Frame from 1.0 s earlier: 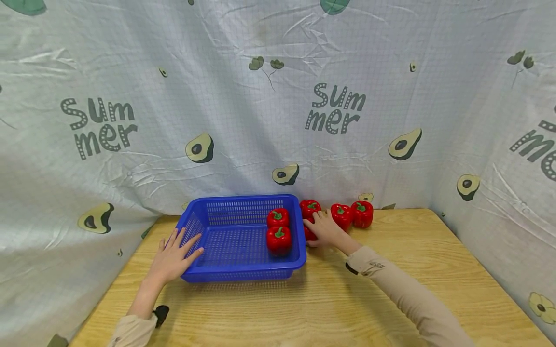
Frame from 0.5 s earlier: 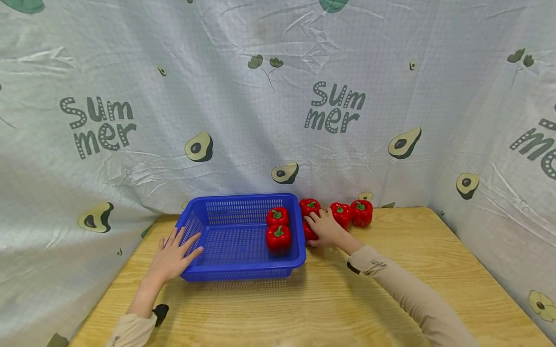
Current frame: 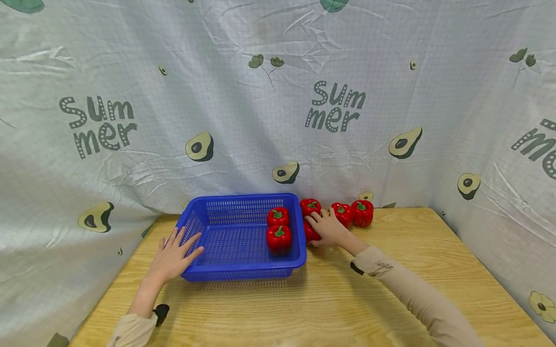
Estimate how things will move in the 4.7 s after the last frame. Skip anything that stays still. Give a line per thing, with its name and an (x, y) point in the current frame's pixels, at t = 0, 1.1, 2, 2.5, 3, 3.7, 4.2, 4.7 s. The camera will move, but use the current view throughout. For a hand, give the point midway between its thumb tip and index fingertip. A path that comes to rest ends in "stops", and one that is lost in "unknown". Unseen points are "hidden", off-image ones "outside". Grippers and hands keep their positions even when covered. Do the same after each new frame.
red bell pepper: (314, 228) (322, 226) (320, 220) (312, 214) (295, 211) (275, 201) (263, 201) (254, 204)
right hand: (304, 230) (312, 226) (309, 218) (301, 214) (284, 209) (265, 200) (252, 199) (245, 203)

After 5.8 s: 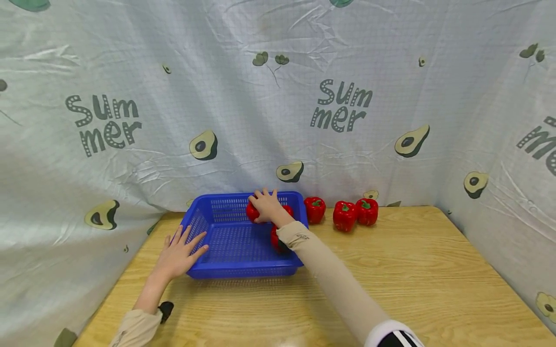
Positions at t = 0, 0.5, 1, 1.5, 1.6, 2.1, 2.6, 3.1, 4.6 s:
right hand: (248, 209) (248, 211) (247, 216) (248, 219) (248, 219) (249, 219) (251, 219) (253, 214) (278, 227)

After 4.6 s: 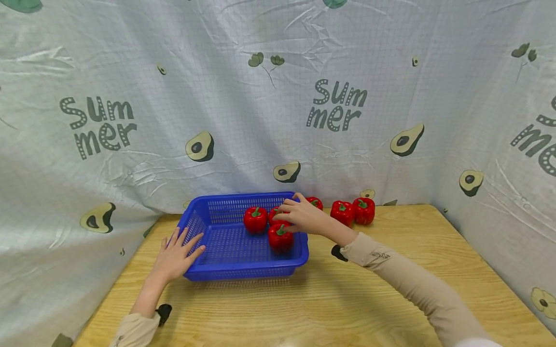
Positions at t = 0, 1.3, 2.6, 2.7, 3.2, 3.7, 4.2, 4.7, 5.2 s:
right hand: (275, 226) (328, 220) (327, 210) (326, 211) (328, 212) (328, 213) (329, 212) (325, 212) (321, 212)

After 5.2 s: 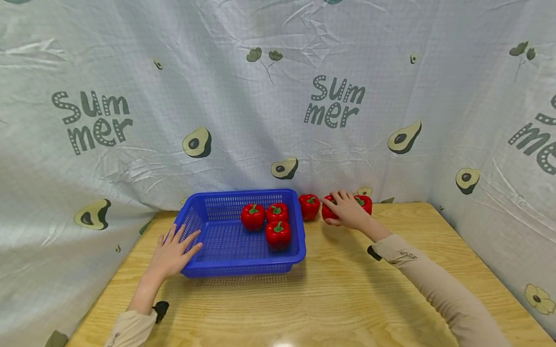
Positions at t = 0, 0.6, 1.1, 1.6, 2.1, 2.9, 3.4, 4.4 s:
red bell pepper: (333, 209) (321, 207) (310, 202) (292, 201) (270, 206) (254, 227) (252, 231) (250, 234)
right hand: (319, 210) (308, 208) (297, 205) (278, 206) (256, 209) (240, 226) (237, 232) (234, 234)

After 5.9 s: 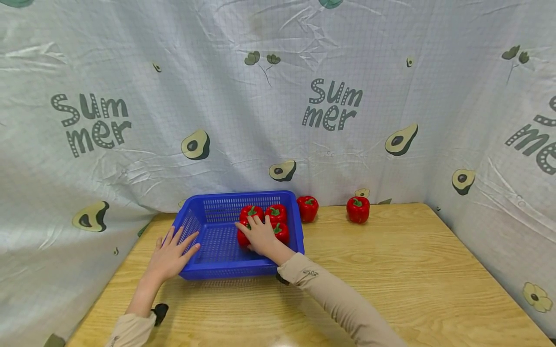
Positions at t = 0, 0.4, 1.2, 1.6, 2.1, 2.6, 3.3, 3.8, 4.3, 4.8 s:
right hand: (237, 235) (236, 235) (260, 231) (282, 226) (302, 220) (316, 212) (304, 206) (298, 205) stops

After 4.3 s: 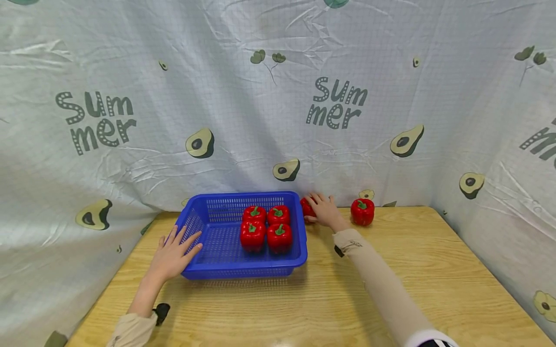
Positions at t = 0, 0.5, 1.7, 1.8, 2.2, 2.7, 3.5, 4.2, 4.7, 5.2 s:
red bell pepper: (310, 209) (310, 210) (312, 214) (313, 214) (315, 212) (318, 208) (309, 201) (273, 199) (242, 200) (230, 205)
right hand: (301, 206) (302, 207) (304, 211) (305, 211) (306, 209) (309, 207) (300, 200) (263, 199) (232, 200) (219, 202)

